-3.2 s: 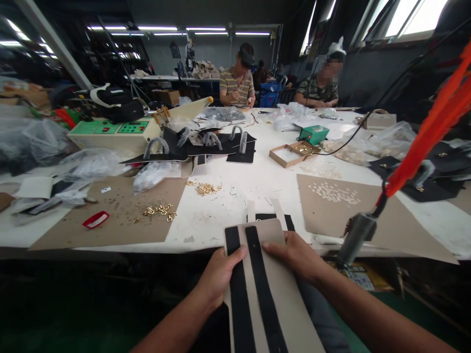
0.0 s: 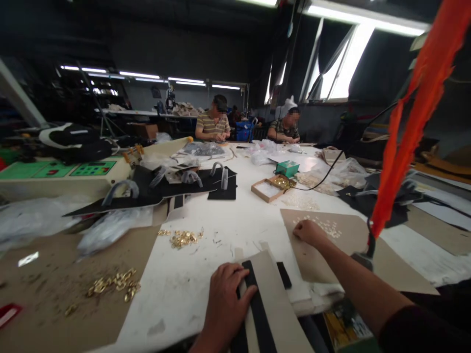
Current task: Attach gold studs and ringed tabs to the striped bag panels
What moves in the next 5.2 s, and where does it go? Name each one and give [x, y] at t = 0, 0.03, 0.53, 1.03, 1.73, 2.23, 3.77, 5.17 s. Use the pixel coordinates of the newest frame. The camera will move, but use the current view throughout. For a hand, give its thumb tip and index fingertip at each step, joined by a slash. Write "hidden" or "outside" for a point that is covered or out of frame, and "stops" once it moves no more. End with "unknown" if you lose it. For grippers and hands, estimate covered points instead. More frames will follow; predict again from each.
beige and black striped bag panel with handle: [266, 309] [268, 311] [271, 338] [270, 337] [272, 343] [273, 342] [274, 335] [274, 342]
grey electric screwdriver with orange strap: [363, 263] [363, 263] [363, 263] [363, 263] [363, 263] [363, 263] hidden [262, 238]
right hand: [298, 232]/[297, 235] [299, 233]/[298, 236] [296, 233]/[297, 231] [299, 231]/[299, 231] [254, 277]/[254, 284] [255, 278]/[256, 283] unknown

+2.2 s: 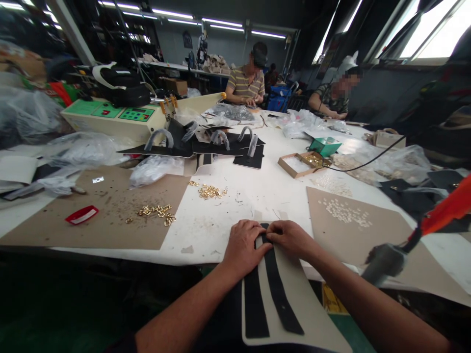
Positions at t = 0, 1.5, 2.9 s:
grey electric screwdriver with orange strap: [383, 265] hidden [294, 202]

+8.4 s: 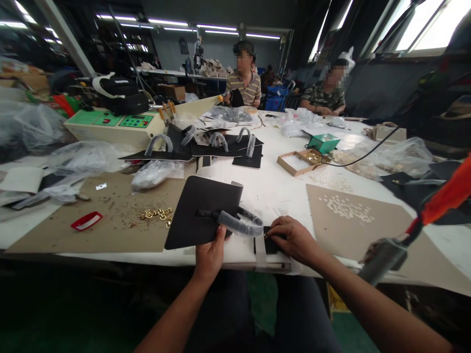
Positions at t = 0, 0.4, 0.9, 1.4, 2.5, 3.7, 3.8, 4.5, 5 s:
beige and black striped bag panel with handle: [210, 214] [208, 214] [207, 214] [207, 214] [208, 213] [285, 332] [286, 335] [295, 348] [283, 312]
left hand: [225, 223]/[223, 217] [225, 224]/[223, 219] [225, 225]/[223, 219] [225, 225]/[224, 219] [226, 226]/[224, 220] outside/[283, 337] outside/[280, 335] outside [277, 279]/[265, 256]
right hand: [273, 237]/[266, 238] [266, 240]/[265, 239] [268, 238]/[263, 239] [268, 238]/[267, 240] [269, 236]/[265, 239] [293, 268]/[278, 254] [295, 257]/[279, 249] outside/[310, 345] [289, 267]/[277, 267]

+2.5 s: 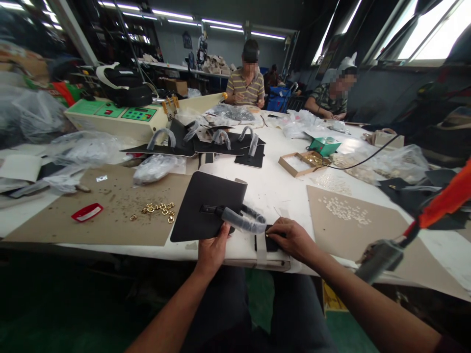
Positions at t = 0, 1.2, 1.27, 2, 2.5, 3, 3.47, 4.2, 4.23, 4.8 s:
beige and black striped bag panel with handle: [212, 209] [288, 323] [289, 326] [296, 338] [285, 305] [277, 280] [278, 276] [279, 271] stops
left hand: [230, 221]/[227, 216] outside/[288, 327] outside/[284, 324] outside/[318, 348] [280, 273]/[267, 252] [268, 236]/[268, 239] [269, 230]/[269, 232] [268, 227]/[269, 228] [268, 228]/[269, 228] [266, 230]/[265, 207]
right hand: [270, 234]/[266, 236] [297, 263]/[280, 251] [299, 253]/[281, 246] [330, 352]/[312, 335] [291, 263]/[278, 263] [279, 239]/[279, 244] [278, 231]/[280, 235] [277, 231]/[279, 234] stops

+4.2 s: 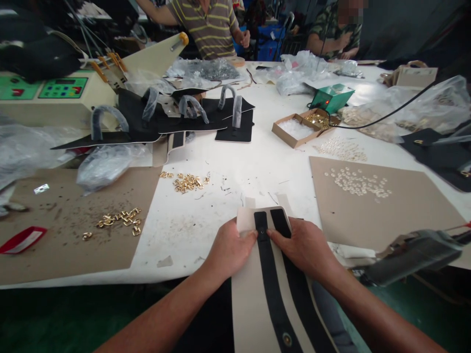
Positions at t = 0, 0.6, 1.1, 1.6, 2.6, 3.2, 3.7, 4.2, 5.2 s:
beige and black striped bag panel with handle: [276, 286] [274, 285] [272, 253] [271, 253] [270, 295] [271, 300] [272, 297] [273, 300] [271, 302]
grey electric screwdriver with orange strap: [408, 258] [408, 258] [408, 258] [408, 258] [408, 258] [408, 258] [408, 258] [433, 264] [304, 197]
left hand: [258, 231]/[261, 229] [257, 232]/[252, 204] [258, 230]/[260, 222] [259, 231]/[259, 221] [264, 241]/[262, 230] [266, 244]/[264, 230] [269, 248]/[262, 228] [270, 249]/[262, 231] [275, 252]/[263, 230]
right hand: [271, 229]/[275, 231] [272, 229]/[274, 228] [319, 198]/[318, 191] [349, 193]/[344, 191] [280, 232]/[277, 236] [265, 235]/[265, 238] [289, 236]/[286, 230] [401, 250]/[405, 260] [258, 211]/[267, 218]

